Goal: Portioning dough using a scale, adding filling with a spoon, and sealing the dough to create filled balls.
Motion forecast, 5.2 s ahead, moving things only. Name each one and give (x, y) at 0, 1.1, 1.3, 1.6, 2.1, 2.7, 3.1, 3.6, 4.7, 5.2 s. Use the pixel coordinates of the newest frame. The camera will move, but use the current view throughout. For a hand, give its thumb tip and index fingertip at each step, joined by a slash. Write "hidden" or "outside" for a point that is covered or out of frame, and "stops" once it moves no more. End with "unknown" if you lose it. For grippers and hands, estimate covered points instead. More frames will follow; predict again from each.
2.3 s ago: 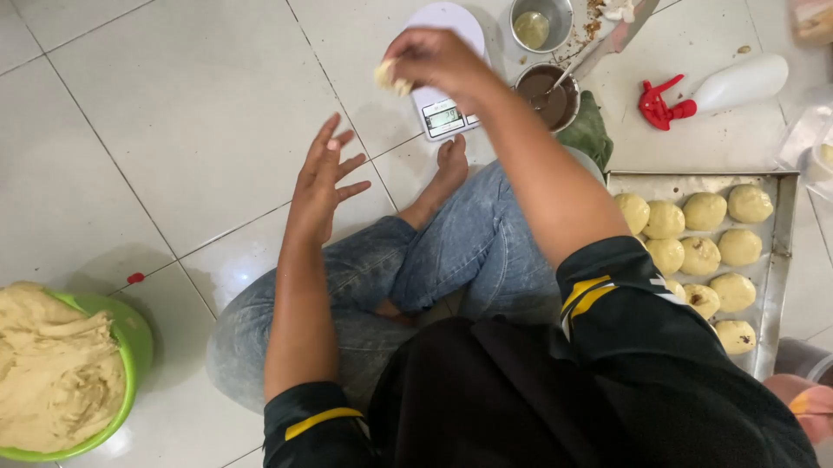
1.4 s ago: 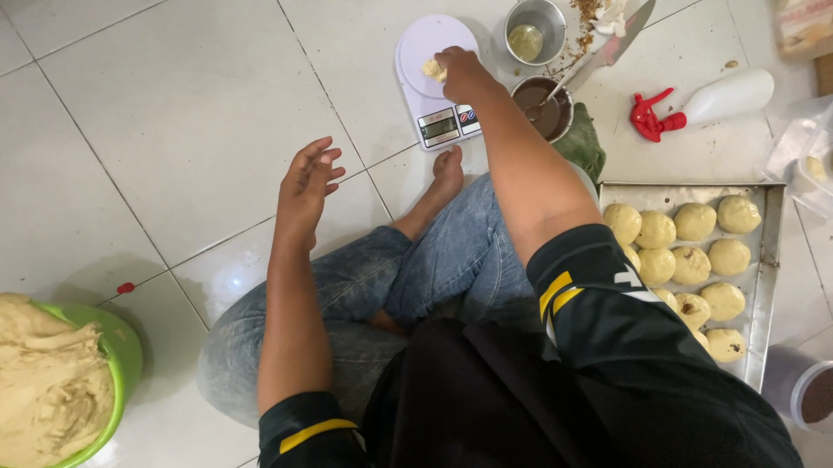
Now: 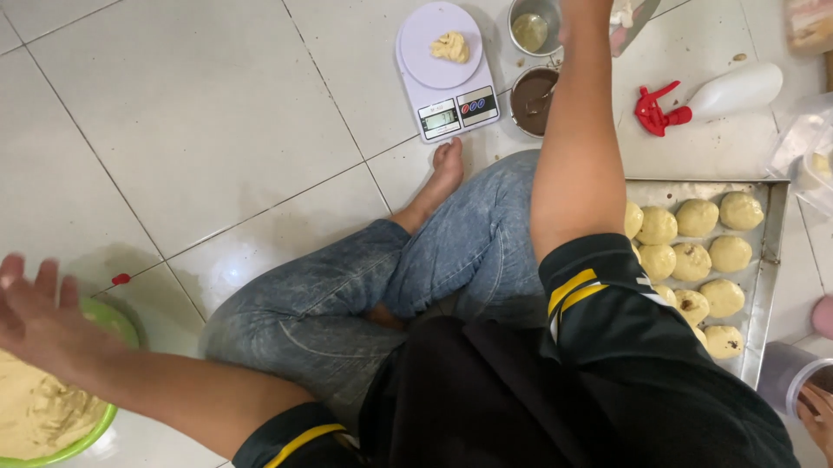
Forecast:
pale yellow dough portion: (450, 48) (450, 48) (450, 48) (450, 48) (450, 48) (450, 48) (450, 48) (450, 48) (450, 57) (379, 84)
small pale dough piece: hidden hidden hidden (327, 89) (342, 115) (377, 78) (452, 32) hidden hidden hidden

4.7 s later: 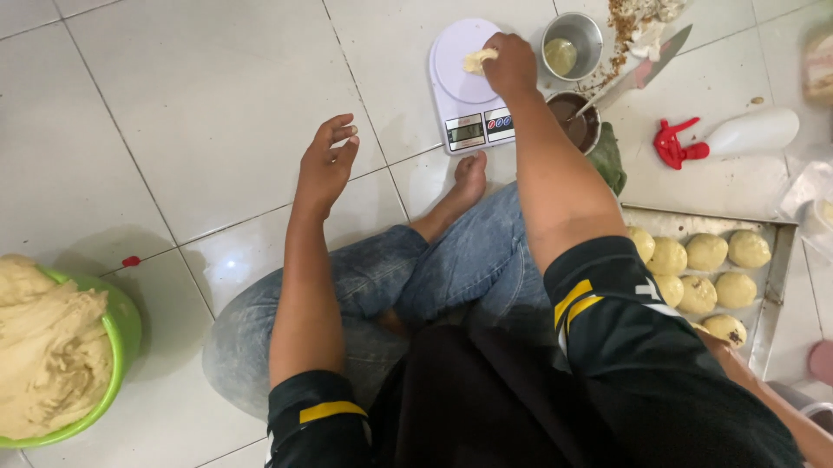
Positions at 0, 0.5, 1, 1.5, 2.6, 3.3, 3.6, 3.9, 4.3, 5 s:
pale yellow dough portion: (478, 61) (415, 75) (358, 121) (416, 77) (477, 58) (477, 58) (472, 53) (438, 47) (402, 104) (409, 79)
small pale dough scrap: hidden hidden hidden hidden (279, 131) (287, 120) (295, 124) (339, 124) (336, 122) (332, 117)
left hand: (353, 143)/(350, 119) (374, 128)/(350, 90) (336, 114)/(340, 102) (321, 126)/(325, 111) (275, 112)/(270, 98) (288, 109)/(282, 97) (296, 116)/(292, 101) (355, 127)/(332, 90) (370, 122)/(374, 105) (320, 107)/(317, 97)
right hand: (491, 63)/(486, 51) (435, 66)/(421, 51) (363, 150)/(339, 96) (459, 54)/(448, 37) (498, 29)/(490, 19) (481, 67)/(479, 31) (474, 62)/(477, 46) (436, 49)/(433, 31) (387, 108)/(381, 91) (423, 84)/(411, 63)

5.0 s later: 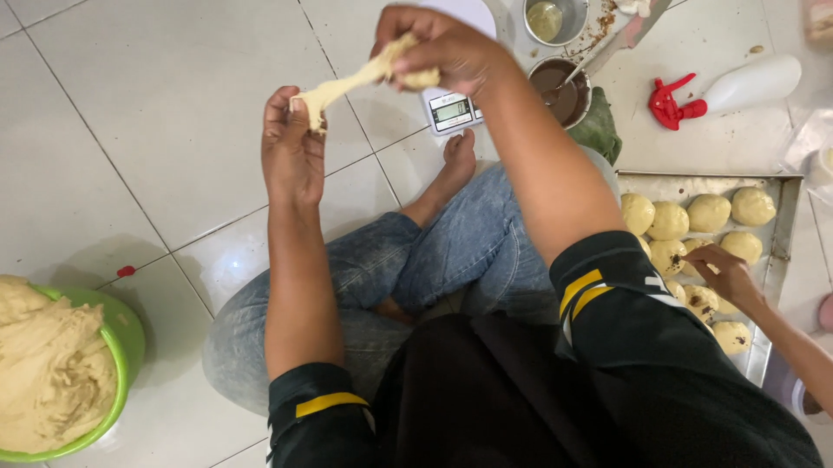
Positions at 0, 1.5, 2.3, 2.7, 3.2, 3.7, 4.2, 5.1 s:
pale yellow dough portion: (384, 66) (449, 36) stops
small pale dough scrap: (310, 112) (302, 124) (331, 114) (351, 116) (348, 119) (327, 125) (328, 122) (336, 126)
left hand: (297, 102)/(292, 92) (293, 111)/(285, 96) (330, 120)/(307, 83) (346, 126)/(352, 118) (339, 125)/(343, 116) (325, 128)/(331, 115) (333, 127)/(326, 92) (343, 131)/(332, 97)
right hand: (401, 71)/(387, 49) (480, 25)/(476, 12) (348, 104)/(336, 95) (369, 114)/(339, 89) (371, 108)/(361, 96) (466, 36)/(462, 25) (471, 31)/outside (476, 9)/outside

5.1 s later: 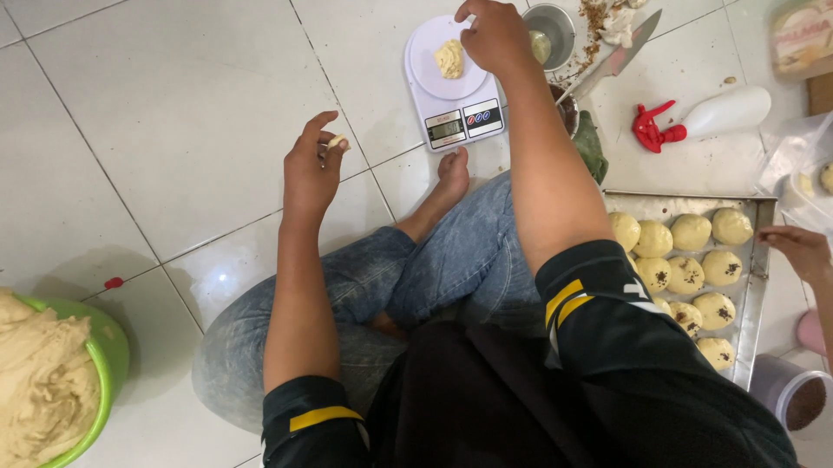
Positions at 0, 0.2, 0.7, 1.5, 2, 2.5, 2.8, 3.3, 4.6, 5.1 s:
small pale dough scrap: (337, 143) (338, 145) (340, 148) (355, 144) (354, 137) (335, 134) (314, 123) (323, 127) (335, 126) (332, 116)
left hand: (344, 148)/(335, 115) (346, 149)/(336, 117) (347, 152)/(336, 116) (357, 138)/(340, 98) (353, 139)/(356, 131) (334, 137)/(336, 125) (315, 130)/(317, 118) (323, 132)/(325, 120) (340, 136)/(327, 101) (337, 124)/(320, 87)
right hand: (472, 35)/(461, 22) (466, 44)/(453, 44) (459, 57)/(449, 57) (379, 107)/(368, 91) (376, 127)/(366, 117) (425, 76)/(414, 62) (461, 34)/(455, 18) (460, 68)/(451, 55) (474, 32)/(461, 17) (413, 46)/(397, 37)

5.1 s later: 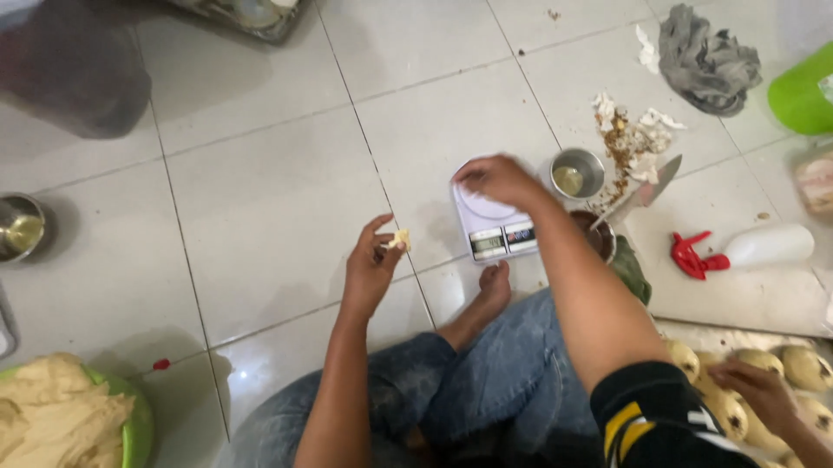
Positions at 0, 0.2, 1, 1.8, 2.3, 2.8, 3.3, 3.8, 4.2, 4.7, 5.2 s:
small pale dough scrap: (400, 241) (401, 243) (394, 254) (388, 257) (395, 251) stops
left hand: (403, 248)/(392, 218) (405, 251)/(391, 219) (390, 262)/(397, 248) (387, 264)/(395, 250) (392, 260)/(399, 229) (397, 256)/(396, 224) (399, 254)/(389, 223) (392, 254)/(400, 240) (394, 257)/(402, 241) (396, 256)/(402, 236) (397, 257)/(403, 235)
right hand: (469, 189)/(456, 181) (419, 229)/(404, 218) (504, 170)/(497, 156) (505, 179)/(501, 166) (511, 184)/(506, 174) (495, 182)/(486, 176) (409, 247)/(405, 240) (487, 153)/(483, 148) (500, 188)/(499, 185) (522, 145)/(522, 132) (519, 156)/(517, 144)

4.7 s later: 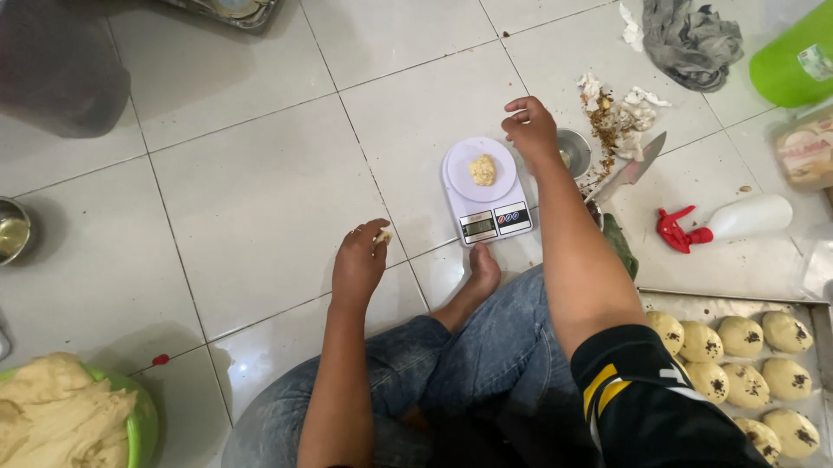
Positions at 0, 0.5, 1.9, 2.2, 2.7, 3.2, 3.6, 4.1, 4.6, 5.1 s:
small pale dough scrap: (383, 235) (385, 237) (383, 239) (383, 239) (384, 240) (385, 239) (385, 243) (385, 233) (367, 222) (371, 223)
left hand: (382, 245)/(387, 224) (383, 246)/(389, 223) (383, 247)/(387, 221) (384, 246)/(387, 222) (385, 248)/(388, 224) (384, 248)/(388, 224) (385, 249)/(389, 225) (390, 237)/(384, 218) (372, 225)/(367, 202) (362, 220)/(362, 210)
right hand: (507, 126)/(507, 113) (505, 137)/(502, 126) (505, 148)/(500, 140) (497, 153)/(490, 149) (493, 161)/(490, 156) (487, 157)/(486, 155) (507, 132)/(506, 132) (492, 125)/(488, 109) (370, 229)/(362, 217) (383, 236)/(368, 215)

